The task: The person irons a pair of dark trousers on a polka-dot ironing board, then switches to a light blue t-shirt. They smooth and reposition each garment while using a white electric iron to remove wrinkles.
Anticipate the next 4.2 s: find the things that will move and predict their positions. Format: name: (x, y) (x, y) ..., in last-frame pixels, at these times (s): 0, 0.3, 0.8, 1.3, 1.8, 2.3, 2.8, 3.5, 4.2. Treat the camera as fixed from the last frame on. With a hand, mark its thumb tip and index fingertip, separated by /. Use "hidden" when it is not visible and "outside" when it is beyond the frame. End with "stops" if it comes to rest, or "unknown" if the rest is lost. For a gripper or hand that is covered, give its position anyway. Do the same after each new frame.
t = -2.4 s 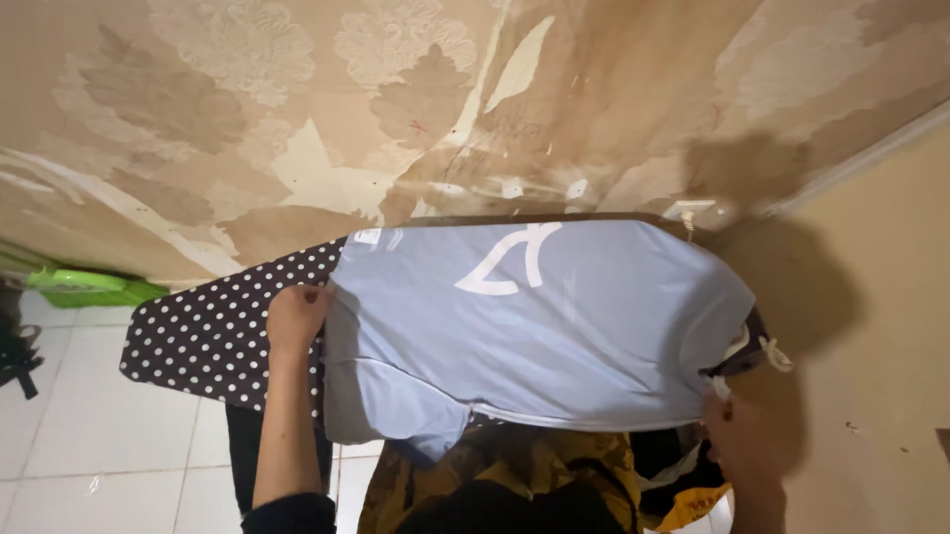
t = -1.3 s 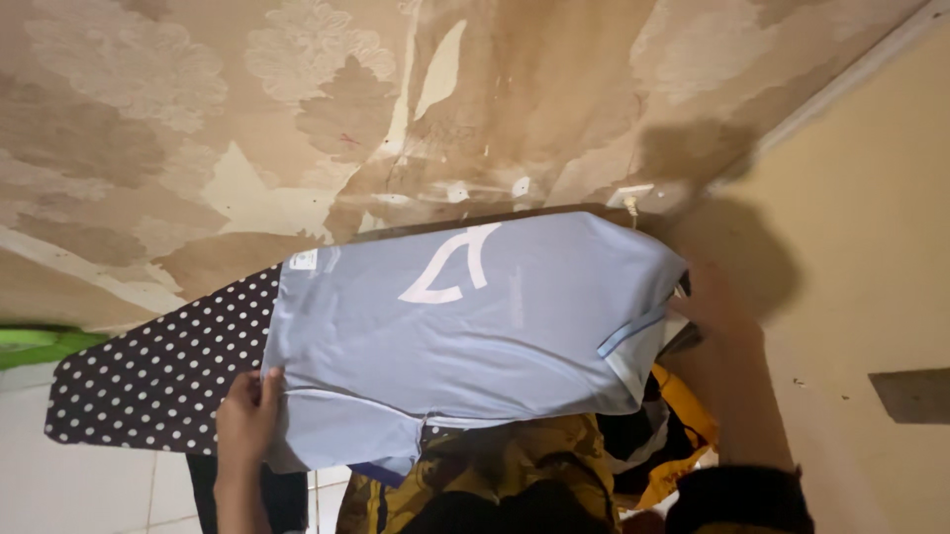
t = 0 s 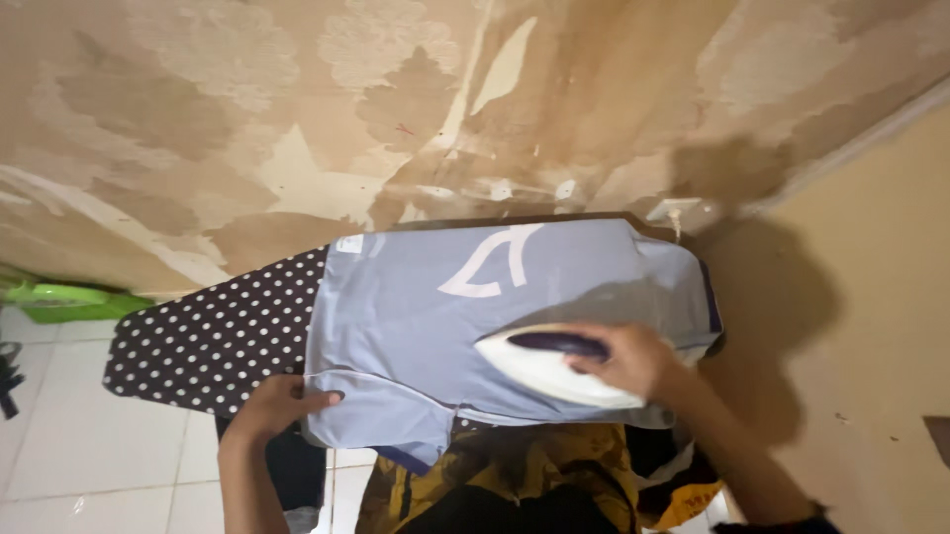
white electric iron: (561, 365) (518, 331) (482, 348) (440, 274) (399, 326) (413, 300) (357, 319) (356, 322) (404, 349)
left hand: (336, 401)/(319, 403) (337, 401)/(316, 406) (315, 341)/(310, 355) (304, 343)/(307, 358) (294, 343)/(299, 356) (292, 346)/(297, 353) (318, 368)/(291, 366) (304, 378)/(285, 377) (306, 382)/(289, 377)
right hand: (572, 365)/(559, 331) (523, 325)/(509, 292) (485, 349)/(469, 321) (424, 266)/(416, 238) (386, 323)/(368, 298) (398, 297)/(381, 274) (340, 319)/(324, 293) (337, 317)/(323, 288) (388, 352)/(373, 323)

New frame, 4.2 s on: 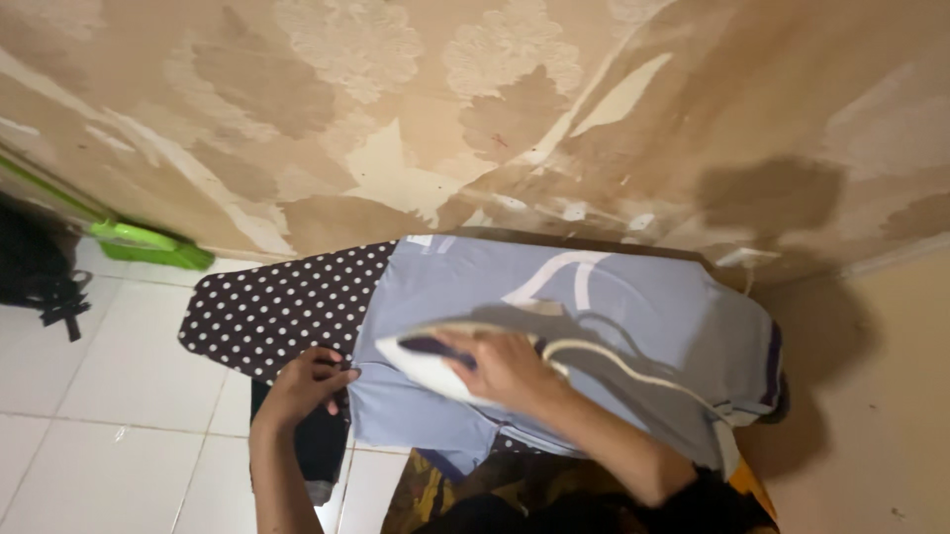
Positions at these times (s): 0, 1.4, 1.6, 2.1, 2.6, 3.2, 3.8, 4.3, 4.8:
light blue t-shirt: (557, 349) (536, 355) (533, 353) (543, 344) (530, 336) (523, 333) (413, 309) (329, 304) (347, 305)
white electric iron: (457, 360) (711, 320) (811, 335) (605, 377) (822, 351) (823, 340) (926, 375) (868, 382) (809, 372)
left hand: (356, 375)/(338, 365) (388, 258)/(368, 264) (391, 258)/(370, 262) (425, 235)/(394, 237) (387, 212)/(367, 215) (383, 341)/(348, 356) (196, 313)/(207, 317) (243, 321)/(250, 324) (288, 335)/(301, 329)
right hand: (446, 362)/(435, 331) (643, 298)/(650, 266) (706, 296)/(721, 271) (550, 368)/(549, 333) (687, 333)/(693, 306) (689, 317)/(697, 287) (810, 337)/(828, 316) (787, 343)/(802, 327) (775, 335)/(791, 332)

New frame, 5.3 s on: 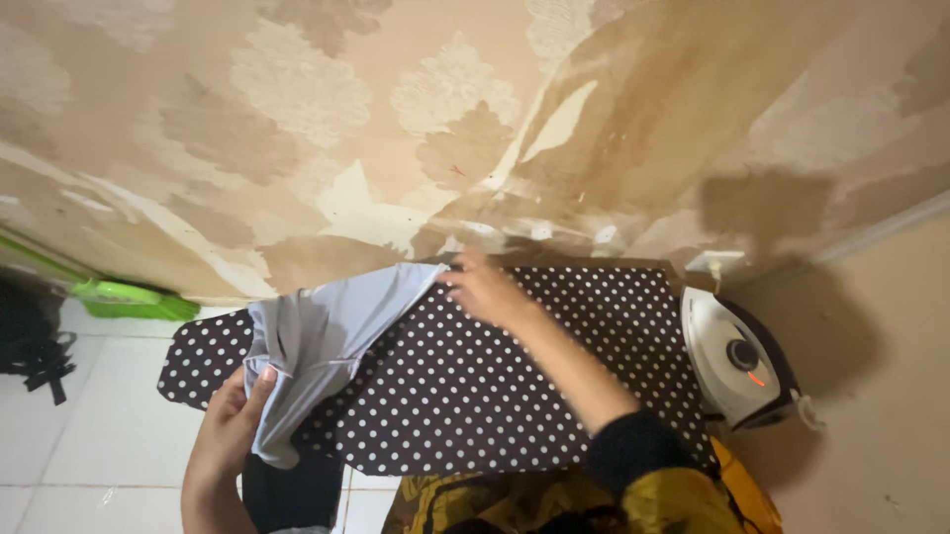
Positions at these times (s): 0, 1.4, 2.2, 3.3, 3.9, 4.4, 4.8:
light blue t-shirt: (324, 338) (373, 229) (447, 188) (481, 336) (473, 338) (477, 349) (474, 364)
left hand: (267, 373)/(283, 370) (243, 259)/(191, 230) (210, 117)/(202, 80) (296, 347)/(274, 348) (287, 293)/(281, 301) (310, 417)/(288, 415) (270, 474)/(239, 471)
right hand: (455, 296)/(444, 280) (499, 152)/(500, 148) (662, 148)/(672, 155) (657, 432)/(656, 410) (673, 406)/(672, 389) (678, 404)/(672, 397) (697, 433)/(688, 418)

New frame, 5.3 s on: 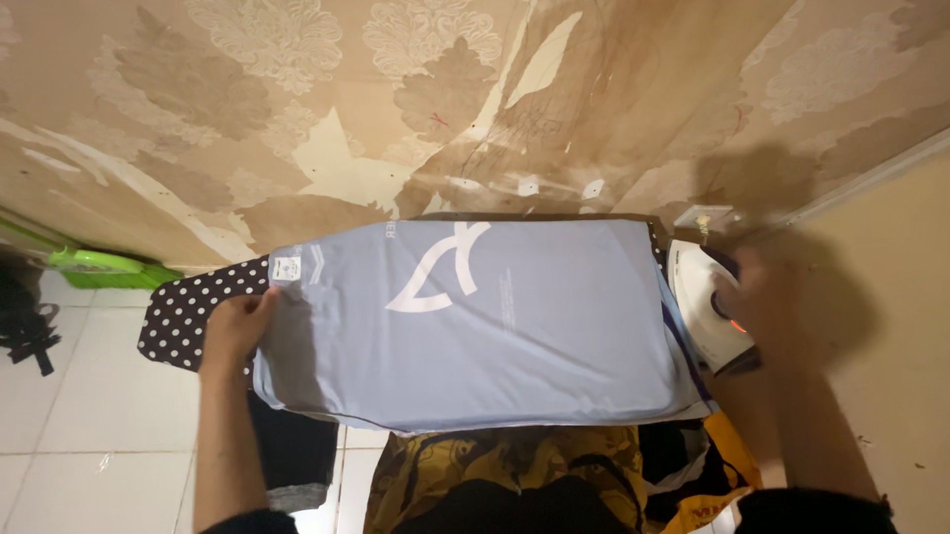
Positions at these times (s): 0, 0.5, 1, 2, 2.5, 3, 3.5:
light blue t-shirt: (472, 326) (472, 326) (462, 329) (450, 342) stops
white electric iron: (712, 307) (723, 299) (574, 298) (422, 279) (545, 243) (536, 258) (561, 252)
left hand: (272, 293)/(265, 311) (277, 282)/(270, 291) (240, 284)/(249, 290) (243, 293)/(241, 283) stops
right hand: (705, 286)/(725, 269) (734, 268)/(741, 256) (605, 299)/(600, 272) (432, 285)/(426, 259) (565, 245)/(567, 224) (534, 253)/(534, 234) (543, 253)/(544, 229)

